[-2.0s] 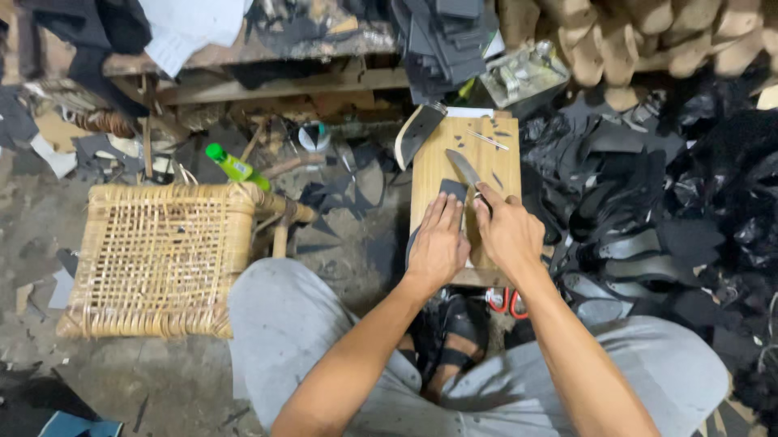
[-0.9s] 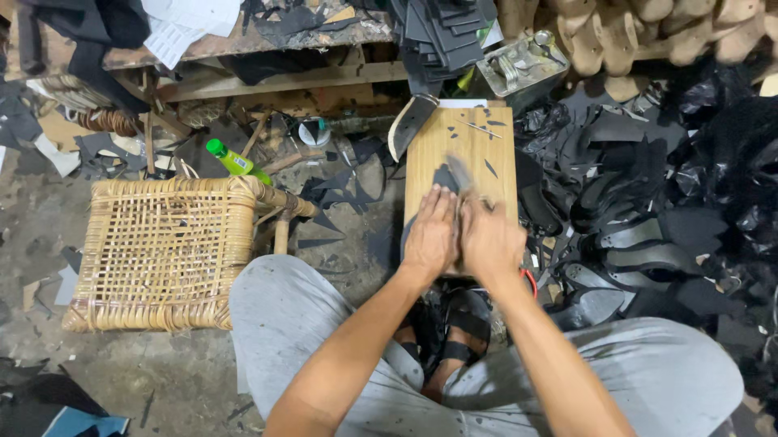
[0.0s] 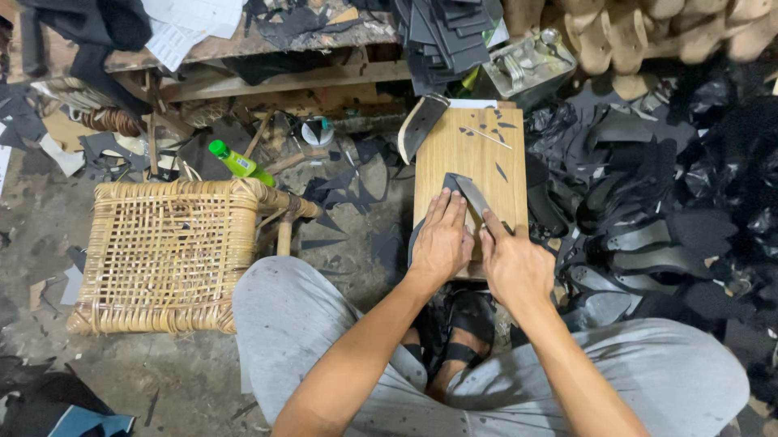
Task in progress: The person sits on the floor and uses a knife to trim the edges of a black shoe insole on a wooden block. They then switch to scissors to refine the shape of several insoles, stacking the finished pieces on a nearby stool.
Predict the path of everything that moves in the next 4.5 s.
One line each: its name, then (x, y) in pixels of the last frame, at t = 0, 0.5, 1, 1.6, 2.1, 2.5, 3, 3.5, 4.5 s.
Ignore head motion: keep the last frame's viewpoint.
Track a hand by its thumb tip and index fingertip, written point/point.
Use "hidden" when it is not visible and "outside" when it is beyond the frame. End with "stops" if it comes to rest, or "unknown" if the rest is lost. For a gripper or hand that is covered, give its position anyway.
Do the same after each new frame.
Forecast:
knife with dark handle: (483, 214) (482, 214) (471, 208) (503, 190) (570, 171) (584, 179) (507, 215) (488, 220) (480, 215)
black shoe insole: (449, 188) (451, 187) (442, 181) (450, 216) (487, 209) (492, 219) (448, 195) (448, 188) (443, 183)
left hand: (464, 232)/(460, 199) (465, 232)/(459, 197) (456, 223)/(449, 194) (463, 211)/(441, 176) (483, 215)/(490, 207) (483, 226)/(494, 216) (465, 222)/(455, 192) stops
right hand: (484, 235)/(487, 214) (483, 236)/(487, 215) (468, 226)/(473, 205) (499, 201)/(496, 205) (507, 216)/(537, 178) (511, 228)/(548, 184) (504, 229)/(513, 205) (489, 239)/(491, 217) (479, 232)/(484, 210)

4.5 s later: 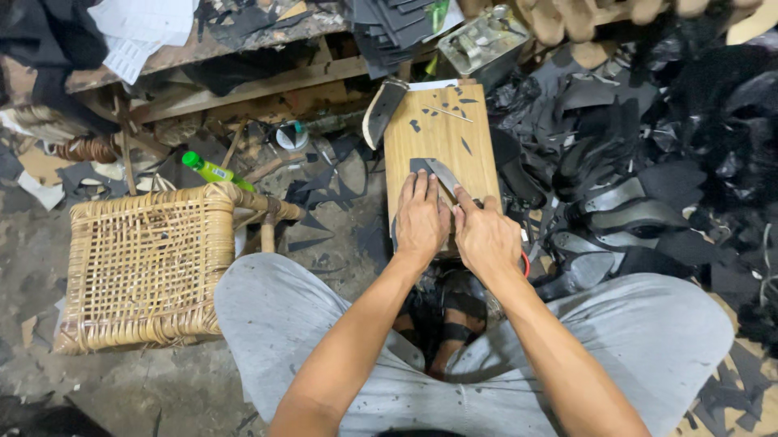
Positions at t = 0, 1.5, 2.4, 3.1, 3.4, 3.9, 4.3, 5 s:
knife with dark handle: (456, 193) (454, 185) (452, 161) (446, 186) (444, 165) (455, 178) (459, 192) (460, 193)
right hand: (456, 210)/(459, 188) (461, 203)/(459, 185) (458, 174)/(455, 158) (452, 200)/(450, 182) (449, 175)/(449, 162) (455, 194)/(455, 176) (464, 210)/(464, 191) (466, 210)/(466, 192)

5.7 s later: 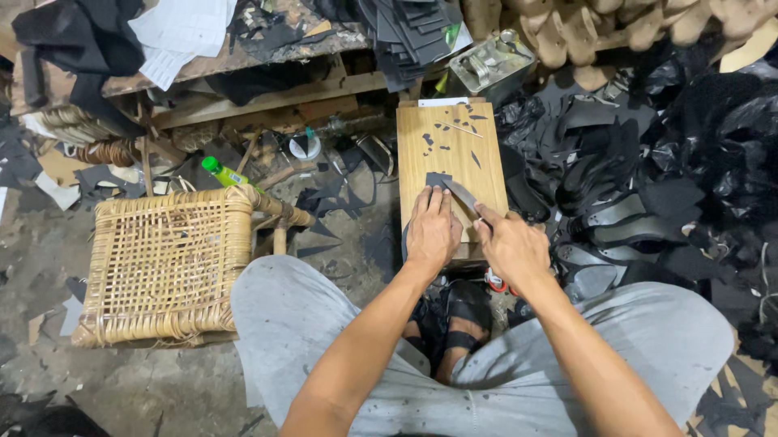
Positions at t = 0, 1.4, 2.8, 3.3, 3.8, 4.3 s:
knife with dark handle: (473, 208) (540, 148) (482, 203) (473, 197) (480, 202) (473, 199)
black shoe insole: (435, 183) (466, 193) (401, 224) stops
left hand: (453, 218)/(444, 191) (466, 203)/(480, 189) (444, 214)/(446, 191) (450, 221)/(449, 192) stops
right hand: (479, 223)/(479, 205) (494, 196)/(517, 139) (488, 221)/(488, 200) (478, 212)/(475, 194) (487, 219)/(484, 199) (478, 216)/(476, 195)

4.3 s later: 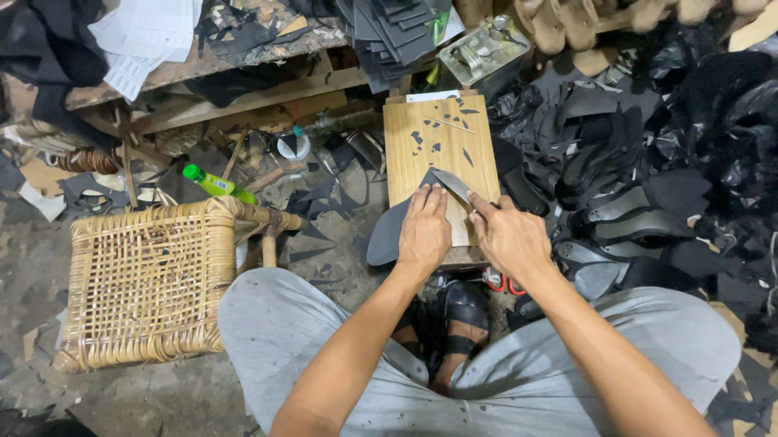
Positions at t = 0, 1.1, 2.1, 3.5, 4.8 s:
knife with dark handle: (468, 199) (460, 202) (568, 164) (488, 210) (470, 194)
black shoe insole: (393, 226) (391, 225) (474, 196) (399, 224) (399, 226)
left hand: (445, 221)/(442, 191) (443, 218)/(439, 190) (459, 201)/(473, 193) (446, 208)/(447, 184) (448, 214)/(449, 186)
right hand: (474, 217)/(472, 195) (459, 214)/(461, 192) (487, 201)/(519, 138) (493, 221)/(491, 200) (478, 213)/(478, 194)

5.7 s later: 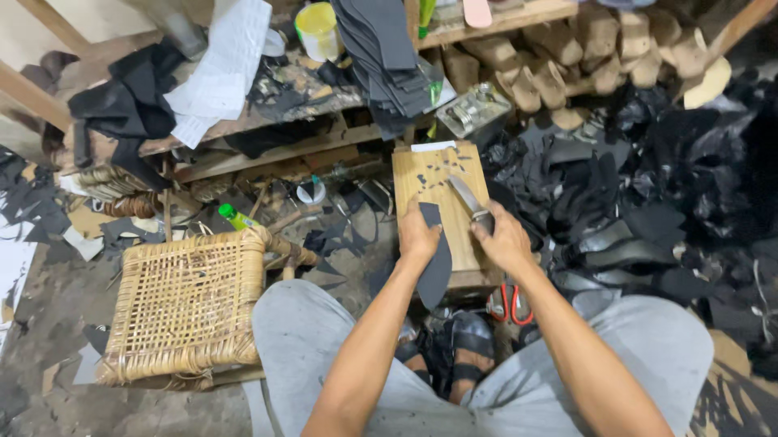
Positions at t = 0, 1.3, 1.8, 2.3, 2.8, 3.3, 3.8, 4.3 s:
knife with dark handle: (477, 210) (455, 210) stops
black shoe insole: (434, 257) (483, 176) (474, 194) (471, 204) (435, 196) (403, 200) (400, 185) (397, 177)
left hand: (438, 226)/(416, 196) (409, 187)/(409, 174) (462, 224)/(459, 209) (444, 201)/(458, 206) (415, 178)/(463, 187) (363, 185)/(413, 167) (362, 184)/(405, 153) (356, 177)/(407, 145)
right hand: (475, 229)/(490, 203) (526, 187)/(523, 183) (505, 199)/(500, 187) (505, 194)/(497, 188) (482, 214)/(470, 198) (464, 230)/(455, 208) (446, 247)/(453, 260) (450, 240)/(443, 245)

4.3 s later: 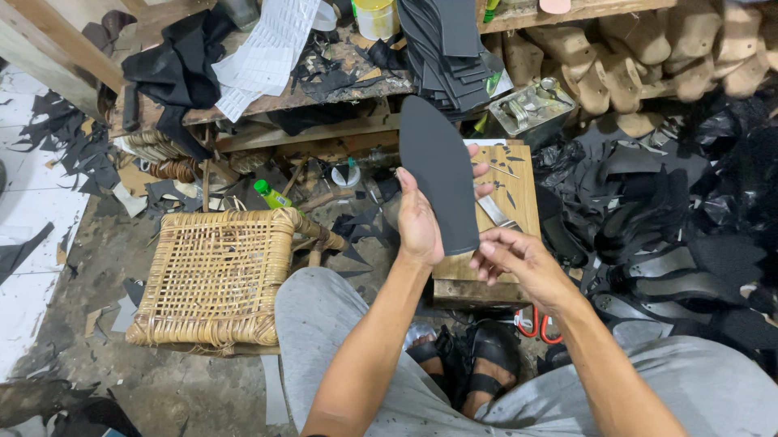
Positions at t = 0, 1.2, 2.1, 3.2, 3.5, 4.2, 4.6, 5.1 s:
black shoe insole: (440, 175) (324, 120) (297, 78) (297, 78) (297, 80) (344, 186) (413, 253) (418, 269)
black shoe insole: (457, 22) (457, 22) (443, 1) (318, 230) (293, 270) (343, 249) hidden hidden
left hand: (397, 170)/(454, 141) (326, 124)/(317, 112) (461, 54)/(425, 29) (367, 238)/(357, 204) (328, 275)/(325, 249) (317, 228)/(376, 192) (359, 243)/(430, 198) (363, 256)/(439, 209)
right hand: (488, 247)/(479, 252) (517, 268)/(518, 267) (530, 266)/(533, 267) (426, 193)/(421, 189) (333, 112)/(332, 123) (448, 252)/(431, 257) (480, 321)/(465, 328) (479, 325)/(461, 333)

